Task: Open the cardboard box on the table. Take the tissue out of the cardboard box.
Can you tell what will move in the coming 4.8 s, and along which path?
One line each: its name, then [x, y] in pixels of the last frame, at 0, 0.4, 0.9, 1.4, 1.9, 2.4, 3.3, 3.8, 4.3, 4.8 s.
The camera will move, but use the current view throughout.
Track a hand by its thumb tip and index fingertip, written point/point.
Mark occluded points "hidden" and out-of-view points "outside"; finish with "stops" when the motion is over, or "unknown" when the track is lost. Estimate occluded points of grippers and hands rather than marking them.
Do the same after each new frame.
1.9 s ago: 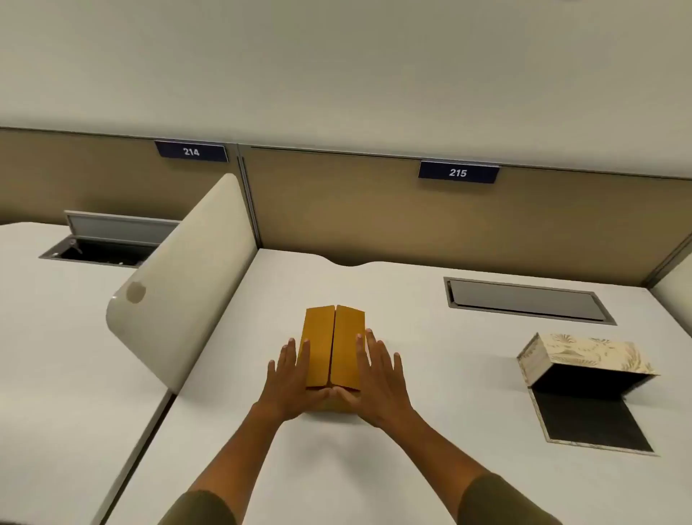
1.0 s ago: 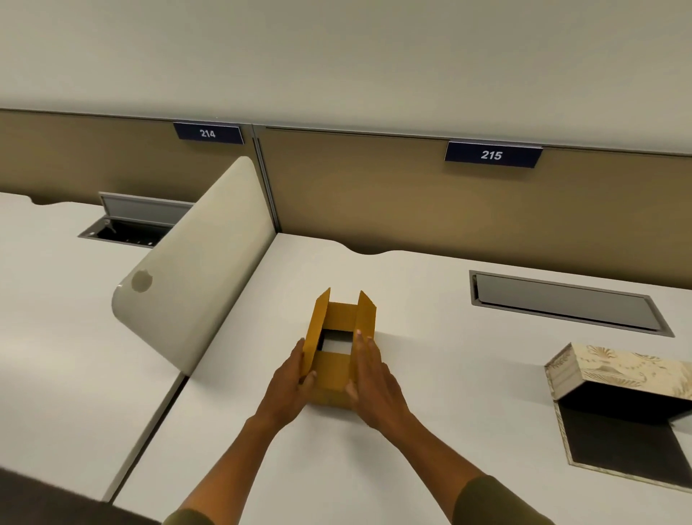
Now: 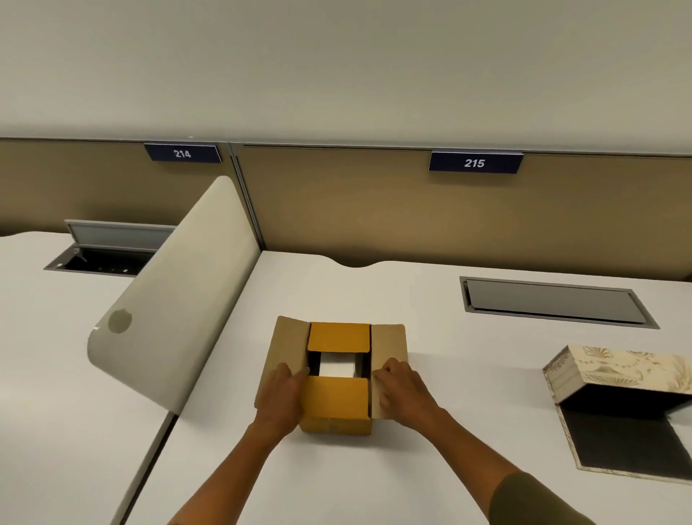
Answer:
stack of white tissues: [337, 368] [337, 368] [337, 368] [337, 368] [335, 388] [335, 390] [331, 379] [329, 369] [370, 331] [444, 342]
left hand: [299, 396]/[305, 365] [296, 367]/[307, 375] [314, 431]/[315, 365] [326, 393]/[324, 358] [342, 373]/[321, 364] [344, 374]/[319, 367] [337, 366]/[345, 357] [336, 352]/[329, 347] [356, 350]/[353, 328] [401, 382]/[399, 359]
right hand: [384, 390]/[375, 371] [359, 364]/[355, 383] [352, 435]/[355, 381] [337, 375]/[355, 352] [337, 364]/[364, 364] [336, 367]/[360, 371] [324, 357]/[330, 359] [324, 343]/[339, 350] [364, 319]/[372, 320] [456, 341]/[459, 328]

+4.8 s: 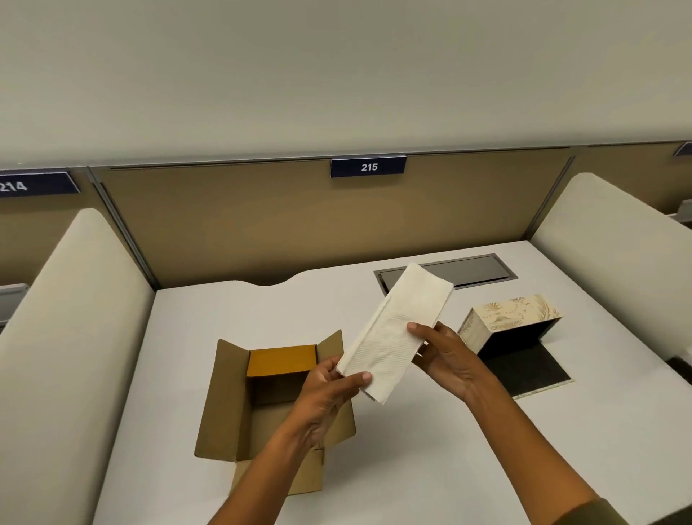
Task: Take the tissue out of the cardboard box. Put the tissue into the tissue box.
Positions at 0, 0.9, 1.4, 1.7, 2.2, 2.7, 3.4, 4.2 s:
stack of white tissues: [396, 332] [490, 388] [504, 421] [501, 445] [506, 443] [505, 428] [543, 390] [536, 348]
left hand: [370, 382]/[357, 362] [448, 407]/[438, 370] [481, 456]/[473, 422] [476, 476]/[461, 440] [477, 468]/[465, 439] [476, 459]/[462, 430] [510, 397]/[505, 400] [509, 352]/[511, 355]
right hand: [408, 329]/[404, 316] [525, 408]/[519, 368] [534, 439]/[526, 401] [529, 453]/[525, 422] [532, 447]/[531, 422] [539, 438]/[530, 405] [579, 387]/[570, 386] [560, 342]/[554, 347]

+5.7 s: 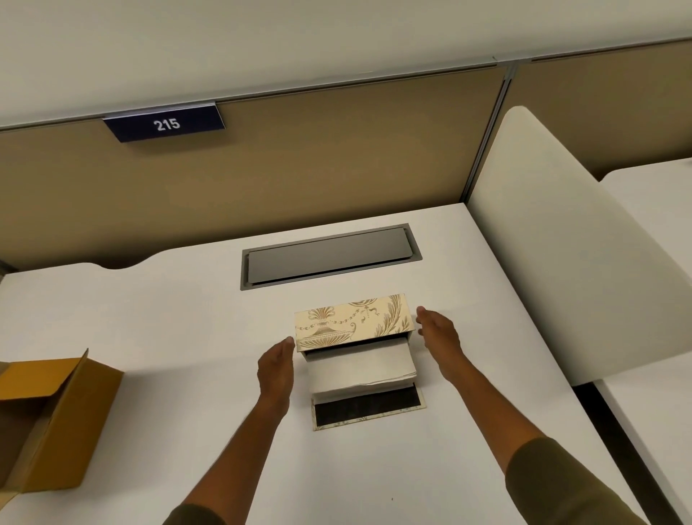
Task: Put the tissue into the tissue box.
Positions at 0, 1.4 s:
cream floral tissue box: [355, 333] [365, 383]
left hand: [291, 342]/[300, 343] [307, 436]/[314, 428]
right hand: [421, 311]/[414, 315] [433, 409]/[427, 403]

